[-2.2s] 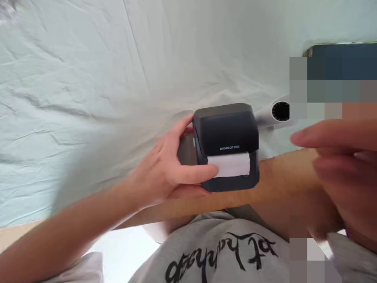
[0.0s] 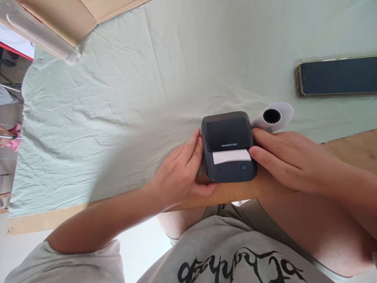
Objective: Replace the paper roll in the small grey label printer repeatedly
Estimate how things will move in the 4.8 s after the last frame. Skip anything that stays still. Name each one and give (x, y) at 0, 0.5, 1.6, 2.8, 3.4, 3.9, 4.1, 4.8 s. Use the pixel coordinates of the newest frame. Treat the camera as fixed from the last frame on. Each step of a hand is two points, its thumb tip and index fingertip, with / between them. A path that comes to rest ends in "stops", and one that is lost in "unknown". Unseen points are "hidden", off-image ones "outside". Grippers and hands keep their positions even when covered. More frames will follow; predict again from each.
small grey label printer with hinged lid: (229, 147) (227, 142) stops
thin white paper roll with wide black core: (269, 119) (269, 119) (269, 119) (283, 126) (234, 128) (227, 124) (227, 123) (230, 142)
thick white paper roll with narrow black core: (231, 156) (231, 156) (351, 79) (300, 96) stops
left hand: (212, 177)/(208, 130) (214, 178)/(207, 128) (214, 175)/(207, 128) (213, 174)/(207, 130) (212, 175)/(208, 130) (211, 174)/(208, 129) (211, 174)/(208, 130) (205, 173)/(225, 160)
right hand: (244, 144)/(256, 156) (253, 111)/(255, 120) (289, 96)/(303, 90) (269, 133)/(258, 106) (227, 130)/(233, 132) (224, 125)/(232, 129) (222, 126)/(228, 130) (242, 138)/(240, 134)

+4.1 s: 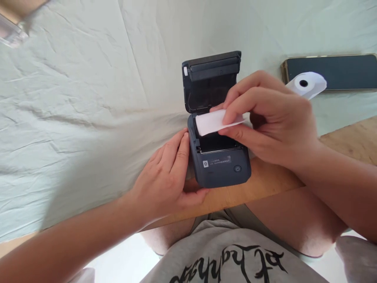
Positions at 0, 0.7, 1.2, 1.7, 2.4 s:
thin white paper roll with wide black core: (218, 122) (221, 143) (224, 163) stops
left hand: (202, 179)/(196, 130) (195, 178)/(216, 163) (196, 174)/(213, 166) (194, 173)/(210, 148) (210, 186)/(197, 127)
right hand: (211, 125)/(219, 130) (234, 139)/(232, 135) (249, 123)/(241, 79) (223, 138)/(211, 113) (232, 132)/(218, 108)

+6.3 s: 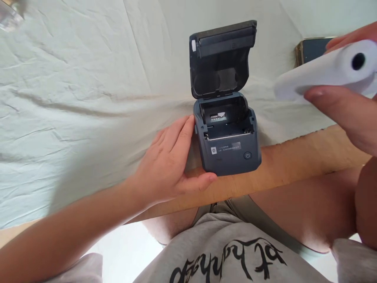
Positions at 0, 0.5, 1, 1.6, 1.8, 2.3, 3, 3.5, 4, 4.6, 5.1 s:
small grey label printer with hinged lid: (226, 126) (225, 128) (227, 128) (224, 127) (224, 127) (225, 127) (226, 132) stops
thick white paper roll with narrow black core: hidden (238, 117) (230, 104) (227, 130) (227, 131) (227, 133) (230, 150) stops
left hand: (213, 181)/(199, 115) (211, 178)/(200, 114) (211, 178)/(200, 115) (209, 178)/(212, 125) (207, 178)/(218, 141) (208, 174)/(220, 152) (208, 178)/(223, 157) (203, 185)/(211, 127) (204, 179)/(208, 126) (205, 189)/(202, 120) (204, 194)/(203, 119)

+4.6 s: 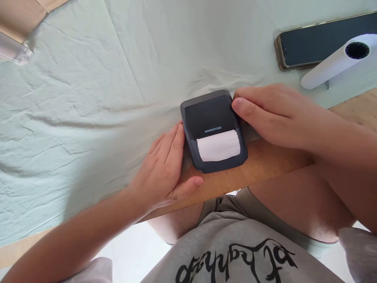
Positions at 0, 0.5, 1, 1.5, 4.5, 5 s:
thin white paper roll with wide black core: (335, 64) (335, 64) (335, 64) (335, 64) (223, 118) (212, 103)
left hand: (198, 187)/(190, 122) (198, 191)/(190, 121) (197, 184)/(192, 122) (189, 168)/(192, 120) (193, 178)/(190, 122) (195, 178)/(188, 122)
right hand: (221, 99)/(248, 116) (222, 105)/(242, 120) (213, 135)/(235, 121) (218, 106)/(260, 97) (210, 108)/(187, 115) (215, 99)/(213, 107)

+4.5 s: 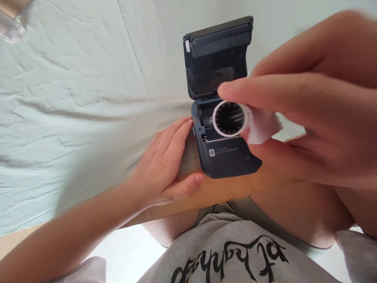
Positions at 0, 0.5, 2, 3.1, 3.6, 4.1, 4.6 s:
small grey label printer with hinged lid: (225, 129) (225, 130) (226, 133) (224, 132) (216, 131) (216, 131) (217, 126)
thin white paper roll with wide black core: (239, 120) (226, 103) (233, 152) (222, 146) stops
left hand: (201, 182)/(199, 121) (202, 183)/(197, 121) (211, 192)/(222, 159) (210, 178)/(199, 120) (210, 179)/(194, 112) (210, 176)/(195, 117) (203, 163)/(188, 114)
right hand: (229, 108)/(198, 113) (232, 98)/(228, 107) unknown

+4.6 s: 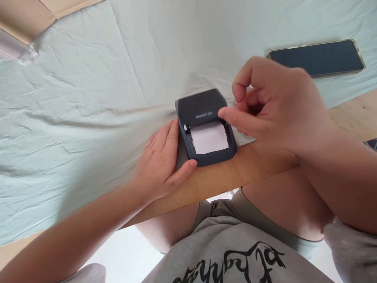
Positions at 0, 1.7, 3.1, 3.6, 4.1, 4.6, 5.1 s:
thin white paper roll with wide black core: (209, 138) (276, 68) hidden (253, 73) stops
thick white paper roll with narrow black core: (249, 89) (249, 89) hidden (213, 117) (206, 125) (211, 132) (215, 148)
left hand: (197, 161)/(181, 120) (192, 164)/(181, 117) (193, 165)/(181, 116) (196, 169)/(186, 118) (193, 165)/(177, 112) (201, 183)/(206, 156) (201, 190)/(202, 159)
right hand: (217, 112)/(228, 102) (254, 90)/(261, 49) unknown

